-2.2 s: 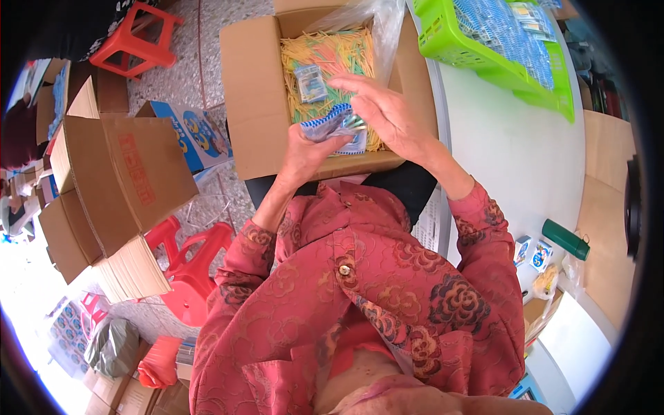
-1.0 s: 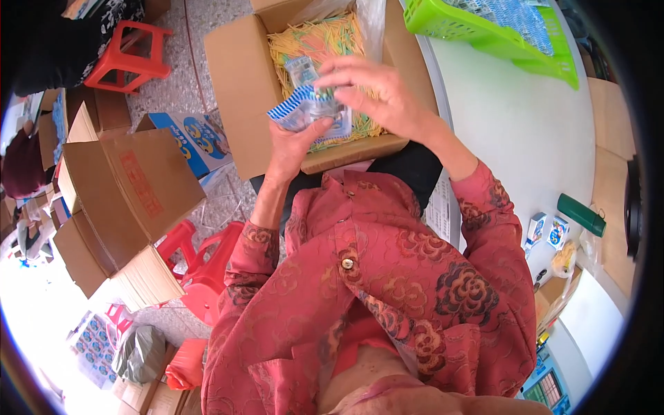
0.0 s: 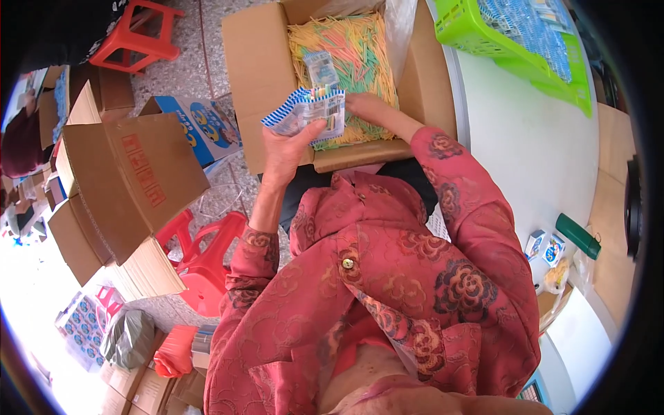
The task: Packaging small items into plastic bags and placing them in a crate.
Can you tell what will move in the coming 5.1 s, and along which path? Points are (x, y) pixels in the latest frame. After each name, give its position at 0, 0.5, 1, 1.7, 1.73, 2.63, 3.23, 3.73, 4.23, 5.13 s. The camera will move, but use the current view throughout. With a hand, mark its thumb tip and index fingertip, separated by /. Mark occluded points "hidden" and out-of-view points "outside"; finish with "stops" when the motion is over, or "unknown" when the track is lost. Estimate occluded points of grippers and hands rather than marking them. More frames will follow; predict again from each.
stack of blue-striped plastic bags: (295, 113) (312, 115) (322, 121) (323, 118) (323, 117) (324, 104) (333, 107) (341, 111) (364, 110) (347, 119)
small blue-striped plastic bag: (325, 110) (346, 113) (353, 120) (350, 118) (349, 118) (364, 106) (459, 101) (498, 79) (518, 86) (516, 84)
few yellow sticks: hidden (387, 77) (381, 94) (369, 92) (370, 90) (380, 91) hidden hidden hidden hidden
left hand: (321, 123)/(312, 102) (339, 126)/(335, 106) (347, 132)/(344, 109) (353, 134)/(351, 113) (353, 133)/(350, 112) (358, 121)/(345, 94) (335, 105)/(335, 95) (342, 106)/(343, 96) (370, 115)/(370, 104) (366, 134)/(362, 106)
right hand: (349, 111)/(348, 107) (394, 76)/(386, 71) (385, 93)/(376, 87) (373, 101)/(366, 83) (375, 100)/(367, 78) (385, 113)/(384, 91) (480, 101)/(477, 93) (509, 80)/(506, 73) (512, 89)/(518, 84) (382, 116)/(381, 101)

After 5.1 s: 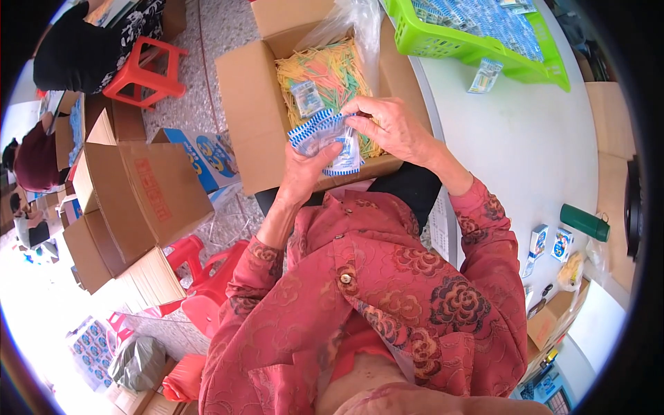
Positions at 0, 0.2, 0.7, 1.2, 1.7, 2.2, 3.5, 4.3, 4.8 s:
stack of blue-striped plastic bags: (322, 135) (317, 136) (310, 134) (275, 122) (251, 140) (252, 142) (272, 146) (316, 149) (320, 151)
small blue-striped plastic bag: (338, 131) (331, 132) (324, 131) (292, 115) (267, 137) (267, 141) (287, 142) (329, 145) (334, 147)
bunch of green and yellow sticks: hidden hidden hidden hidden hidden hidden (341, 153) (351, 108) (356, 106)
left hand: (339, 146)/(334, 122) (336, 145)/(332, 125) (331, 142)/(326, 124) (296, 125)/(284, 108) (270, 141)/(256, 124) (270, 142)/(259, 128) (289, 148)/(280, 132) (325, 153)/(317, 151) (333, 154)/(324, 151)
right hand: (349, 126)/(347, 114) (350, 134)/(347, 114) (345, 136)/(341, 126) (308, 102)/(303, 94) (327, 144)/(328, 138) (326, 143)/(327, 138) (335, 159)/(340, 158) (345, 115)/(337, 110) (344, 116)/(340, 110)

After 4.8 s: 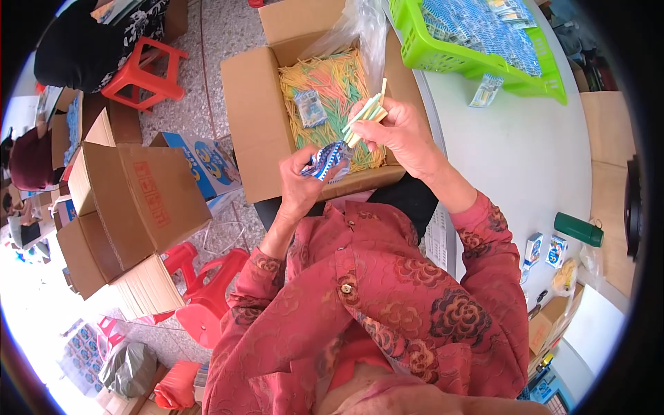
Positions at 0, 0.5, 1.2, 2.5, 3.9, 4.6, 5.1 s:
stack of blue-striped plastic bags: (326, 161) (323, 151) (322, 148) (316, 142) (348, 148) (341, 147) (330, 151)
small blue-striped plastic bag: (339, 157) (341, 151) (339, 146) (339, 138) (476, 93) (486, 95) (486, 95)
bunch of green and yellow sticks: (366, 117) (371, 125) (347, 124) (347, 117) hidden hidden hidden
left hand: (339, 164)/(329, 161) (345, 159)/(341, 144) (343, 157)/(339, 141) (340, 153)/(334, 132) (352, 144)/(352, 133) (357, 156)/(356, 137) (345, 161)/(343, 142)
right hand: (355, 127)/(350, 120) (357, 140)/(354, 130) (354, 134)/(347, 128) (375, 111)/(363, 92) (494, 94)/(496, 89) (366, 143)/(374, 135) (356, 144)/(360, 136)

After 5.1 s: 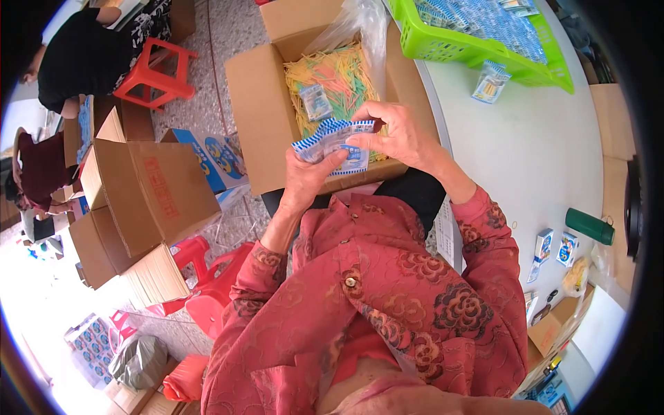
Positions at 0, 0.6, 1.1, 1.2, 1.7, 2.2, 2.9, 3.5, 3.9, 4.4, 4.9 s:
stack of blue-striped plastic bags: (330, 142) (322, 146) (306, 138) (300, 134) (258, 140) (258, 150) (263, 151) (270, 153) (275, 154) (309, 157) (315, 154)
small blue-striped plastic bag: (348, 139) (341, 145) (327, 140) (318, 131) (272, 132) (272, 143) (277, 143) (285, 146) (291, 148) (325, 155) (330, 153)
bunch of pale green sticks: hidden hidden hidden hidden hidden hidden hidden (358, 145) (360, 153) (374, 102) (352, 122)
left hand: (344, 152)/(342, 133) (342, 155)/(338, 139) (330, 147)/(318, 128) (325, 143)/(313, 123) (277, 140)/(266, 127) (276, 153)/(266, 140) (280, 152)/(270, 138) unknown
right hand: (354, 134)/(359, 127) (352, 143)/(350, 127) (348, 144)/(340, 134) (337, 135)/(333, 126) (338, 116)/(339, 115) (345, 133)/(351, 131) (345, 138)/(350, 133) (350, 143)/(353, 139) (352, 168)/(352, 162) (357, 119)/(353, 113) (338, 147)/(338, 139)

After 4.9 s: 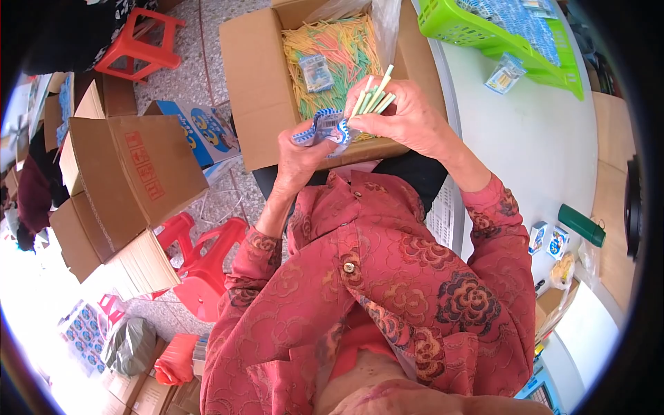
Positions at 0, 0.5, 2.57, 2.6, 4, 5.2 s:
stack of blue-striped plastic bags: (320, 129) (330, 130) (329, 111) (329, 111) (341, 124) (318, 114)
small blue-striped plastic bag: (336, 129) (343, 128) (469, 95) (479, 94) (506, 78) (506, 78)
left hand: (337, 137)/(337, 124) (337, 138)/(329, 139) (339, 113)/(336, 98) (340, 113)/(337, 98) (353, 130)/(354, 117) (333, 121)/(327, 107)
right hand: (354, 123)/(354, 114) (354, 118)/(354, 110) (493, 86)/(482, 85) (500, 87)/(491, 86) (374, 117)/(376, 107) (357, 113)/(354, 99)

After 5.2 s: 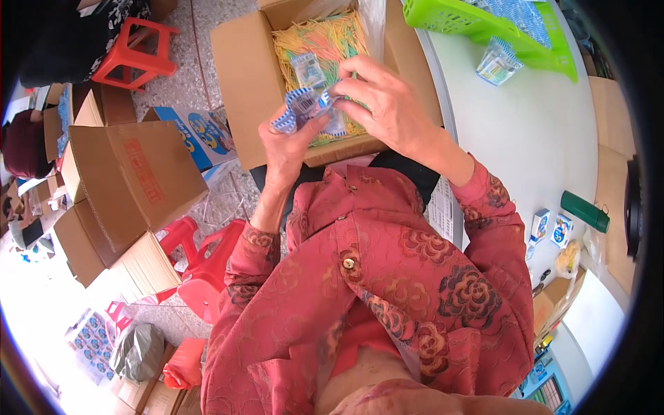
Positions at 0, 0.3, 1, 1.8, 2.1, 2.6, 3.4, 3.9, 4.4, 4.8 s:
stack of blue-striped plastic bags: (307, 110) (289, 98) (277, 99) (248, 118) (250, 115) (256, 118) (268, 123) (297, 123) (320, 124) (323, 124)
bunch of mint green sticks: hidden hidden hidden hidden hidden hidden (352, 122) (371, 70) (365, 80) (360, 83)
left hand: (323, 116)/(316, 102) (307, 103)/(299, 90) (289, 103)/(282, 90) (260, 118)/(250, 108) (262, 115)/(252, 104) unknown
right hand: (345, 106)/(341, 93) (327, 98)/(325, 89) (309, 75)/(308, 69) (331, 114)/(339, 106) (332, 111)/(338, 104) (335, 112)/(343, 109) (346, 130)/(347, 128) (363, 77)/(358, 74) (356, 90)/(352, 86) (352, 102)/(351, 93)

